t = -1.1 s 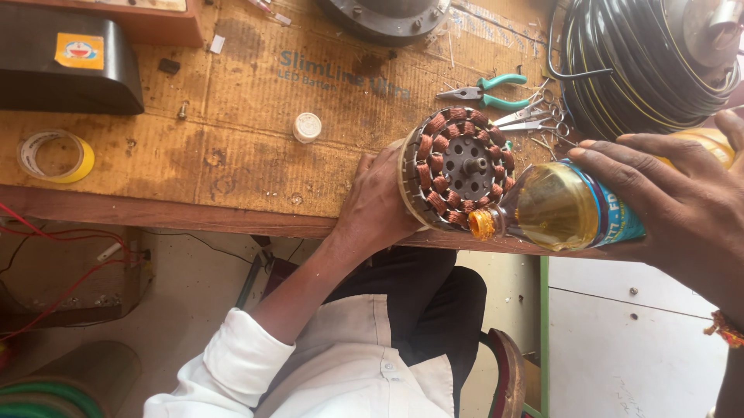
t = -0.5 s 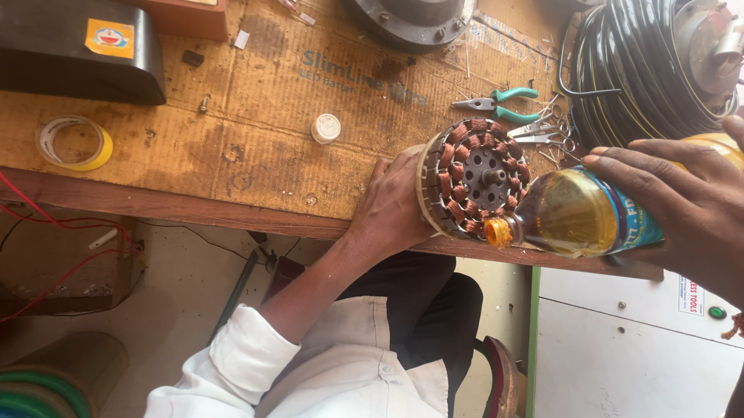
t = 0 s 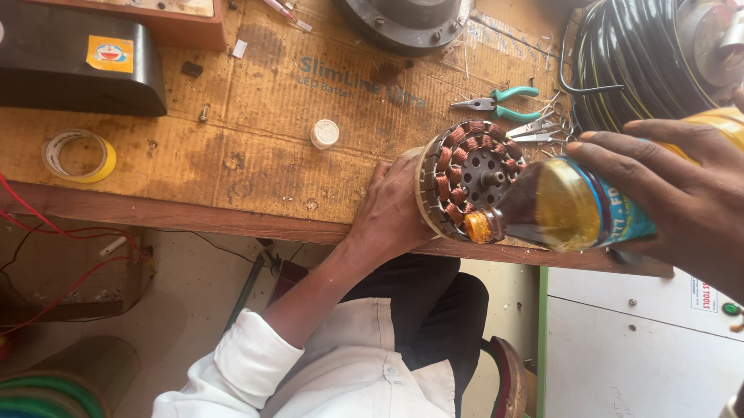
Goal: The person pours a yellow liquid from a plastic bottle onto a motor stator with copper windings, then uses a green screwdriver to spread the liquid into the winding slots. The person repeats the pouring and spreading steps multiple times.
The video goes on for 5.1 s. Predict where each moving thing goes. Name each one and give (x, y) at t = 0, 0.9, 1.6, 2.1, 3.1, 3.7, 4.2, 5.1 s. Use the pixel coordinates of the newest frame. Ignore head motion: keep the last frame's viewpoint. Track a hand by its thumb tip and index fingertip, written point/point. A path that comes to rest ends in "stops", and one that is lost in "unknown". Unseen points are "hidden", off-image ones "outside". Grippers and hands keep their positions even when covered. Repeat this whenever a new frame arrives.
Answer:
plastic bottle of yellow liquid with blue label: (599, 200) (590, 192) (582, 215) (574, 191) (576, 190) (633, 228) (660, 249) (616, 216)
left hand: (453, 225)/(442, 155) (456, 225)/(444, 156) (455, 223)/(445, 152) (457, 226)/(442, 151) (457, 222)/(443, 150) (449, 229)/(439, 159) (440, 224)/(446, 194) (541, 191)/(577, 164)
right hand: (600, 252)/(579, 148) (610, 253)/(565, 138) (604, 276)/(569, 152) (604, 260)/(557, 139) (612, 254)/(555, 137) (588, 266)/(642, 195) (656, 259)/(684, 253) (487, 334)/(483, 325)

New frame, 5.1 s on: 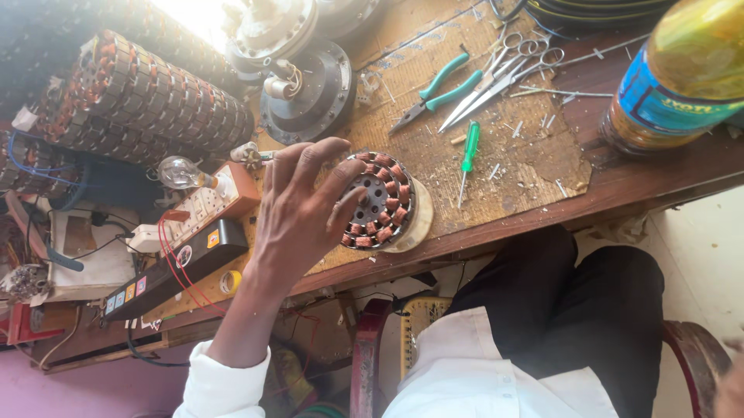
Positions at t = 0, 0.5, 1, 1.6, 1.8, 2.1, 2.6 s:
motor stator with copper windings: (370, 200) (369, 202) (338, 165) (411, 275) (447, 281) (389, 245) (347, 205)
left hand: (361, 192)/(358, 162) (371, 198)/(353, 185) (330, 162)/(297, 169) (391, 248)/(415, 261) (411, 270)/(425, 287) (376, 317)/(386, 321) (406, 336)/(411, 324)
right hand: (736, 328)/(725, 316) (678, 306)/(671, 302) (661, 310)/(658, 303) (438, 355)/(461, 288) (431, 305)/(455, 284) (371, 214)/(392, 214) (327, 184)/(341, 180)

